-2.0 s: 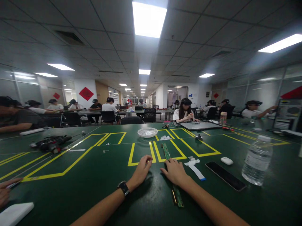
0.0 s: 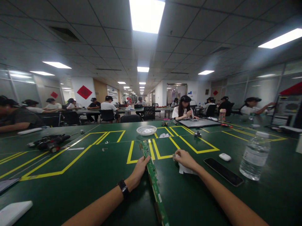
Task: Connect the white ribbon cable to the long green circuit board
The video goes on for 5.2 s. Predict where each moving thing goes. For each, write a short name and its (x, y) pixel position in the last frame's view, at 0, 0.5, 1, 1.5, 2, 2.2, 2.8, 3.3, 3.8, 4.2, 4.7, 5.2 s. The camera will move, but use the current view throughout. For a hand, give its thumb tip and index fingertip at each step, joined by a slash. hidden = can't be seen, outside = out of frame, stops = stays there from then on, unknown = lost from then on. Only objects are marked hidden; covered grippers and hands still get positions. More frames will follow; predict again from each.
long green circuit board: (152, 174) (155, 176) (155, 176) (154, 176) (153, 177) (153, 177) (157, 175) (172, 158) (172, 158) (170, 146) (169, 143) (166, 144)
white ribbon cable: (186, 169) (176, 179) (176, 179) (176, 179) (176, 181) (175, 181) (178, 177) (190, 169) (190, 170) (189, 169) (191, 166) (192, 162)
left hand: (150, 155)/(153, 157) (155, 160)/(159, 164) (155, 160)/(159, 164) (155, 160)/(159, 164) (155, 161)/(159, 165) (155, 161)/(158, 164) (152, 158)/(156, 160) (144, 155)/(145, 154) (146, 156)/(147, 155) (148, 157)/(150, 156) (151, 158)/(154, 160) (151, 158)/(154, 162)
right hand: (175, 158)/(175, 156) (161, 165)/(163, 170) (160, 164)/(163, 170) (159, 165)/(163, 170) (159, 167)/(162, 172) (158, 167)/(161, 173) (162, 162)/(165, 168) (189, 150)/(191, 153) (184, 155)/(183, 155) (185, 155)/(181, 147) (189, 153)/(184, 149) (161, 146)/(162, 142)

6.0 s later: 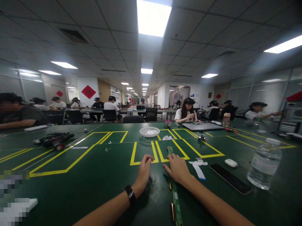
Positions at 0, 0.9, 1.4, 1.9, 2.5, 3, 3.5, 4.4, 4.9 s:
long green circuit board: (174, 176) (158, 169) (156, 175) (156, 175) (156, 175) (156, 177) (156, 178) stops
white ribbon cable: (198, 168) (198, 168) (190, 174) (182, 179) (182, 181) (178, 182) (178, 184) (179, 185) (180, 185)
left hand: (151, 159)/(153, 160) (157, 159)/(158, 163) (152, 159)/(155, 160) (152, 157)/(156, 160) (156, 159)/(158, 167) (158, 161)/(161, 167) (159, 161)/(162, 166) (159, 163)/(163, 169) (161, 164)/(167, 170)
right hand: (165, 165)/(168, 160) (160, 176)/(156, 169) (186, 160)/(190, 159) (175, 165)/(175, 162) (172, 167)/(171, 164) (165, 164)/(167, 170) (164, 165)/(166, 170) (164, 167)/(165, 170) (165, 168)/(165, 172)

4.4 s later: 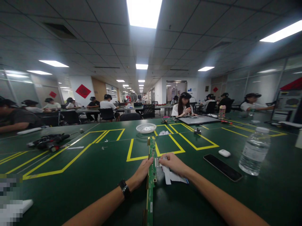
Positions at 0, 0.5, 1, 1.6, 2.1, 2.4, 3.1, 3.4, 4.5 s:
long green circuit board: (151, 172) (153, 172) (159, 166) (170, 157) (169, 156) (169, 156) (168, 155) (169, 155) (169, 152)
white ribbon cable: (173, 176) (173, 177) (178, 167) (191, 167) (189, 167) stops
left hand: (154, 157)/(158, 163) (155, 158)/(161, 163) (149, 154)/(155, 158) (140, 151)/(143, 152) stops
right hand: (159, 161)/(160, 164) (159, 161)/(160, 166) (166, 153)/(167, 157) (184, 150)/(184, 152) (183, 152)/(181, 154) (183, 152)/(181, 154) (183, 152)/(179, 147) (182, 152)/(178, 149) (183, 152)/(180, 145)

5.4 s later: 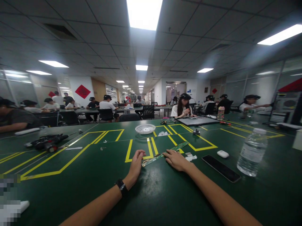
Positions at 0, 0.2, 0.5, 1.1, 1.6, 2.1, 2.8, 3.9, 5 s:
long green circuit board: (167, 153) (168, 156) (170, 165) (172, 163) (156, 167) (152, 173) (148, 171) (150, 173) (149, 174)
white ribbon cable: (190, 158) (190, 158) (190, 158) (190, 158) (190, 158) (190, 158) hidden (171, 179) (173, 179)
left hand: (143, 153)/(145, 154) (143, 153)/(145, 154) (142, 153)/(145, 153) (145, 154)/(146, 154) (147, 153)/(149, 159) (145, 155)/(146, 158) (146, 152)/(148, 152) (153, 158)/(156, 158) (154, 160)/(158, 160)
right hand: (167, 159)/(164, 154) (168, 159)/(166, 157) (166, 158)/(167, 156) (173, 162)/(166, 154) (160, 168)/(148, 160) (153, 173)/(147, 164) (168, 162)/(171, 159) (158, 164)/(157, 163) (157, 164)/(157, 166)

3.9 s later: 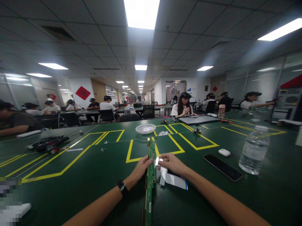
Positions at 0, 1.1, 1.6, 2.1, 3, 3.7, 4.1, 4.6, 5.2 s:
right hand: (158, 163)/(157, 162) (157, 164)/(158, 166) (157, 162)/(157, 165) (157, 164)/(157, 166) (158, 162)/(158, 164) (157, 162)/(158, 165) (157, 163)/(158, 168) stops

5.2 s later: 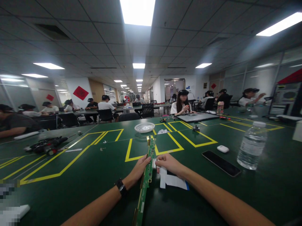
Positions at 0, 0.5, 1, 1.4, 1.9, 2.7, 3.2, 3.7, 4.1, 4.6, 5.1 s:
long green circuit board: (148, 173) (148, 173) (148, 172) (149, 173) (148, 173) (148, 173) (167, 157) (172, 149) (173, 147) (174, 144) (173, 142)
white ribbon cable: (170, 180) (171, 180) (171, 180) (171, 181) (171, 182) (171, 180) (189, 164) (187, 161) (186, 159) (185, 159) (188, 158)
left hand: (152, 157)/(155, 158) (152, 157)/(155, 159) (152, 158)/(155, 160) (151, 159)/(155, 160) (152, 158)/(155, 161) (152, 158)/(155, 160) (138, 150)/(139, 149) (138, 150)/(140, 150) (140, 151)/(141, 150) (141, 151)/(142, 150) (143, 152)/(145, 152)
right hand: (156, 163)/(156, 167) (156, 164)/(155, 167) (155, 164)/(156, 169) (155, 165)/(157, 172) (155, 164)/(157, 171) (154, 164)/(155, 170) (181, 147)/(184, 149) (182, 146)/(182, 147) (183, 147)/(182, 145) (183, 147)/(181, 143) (186, 147)/(185, 146)

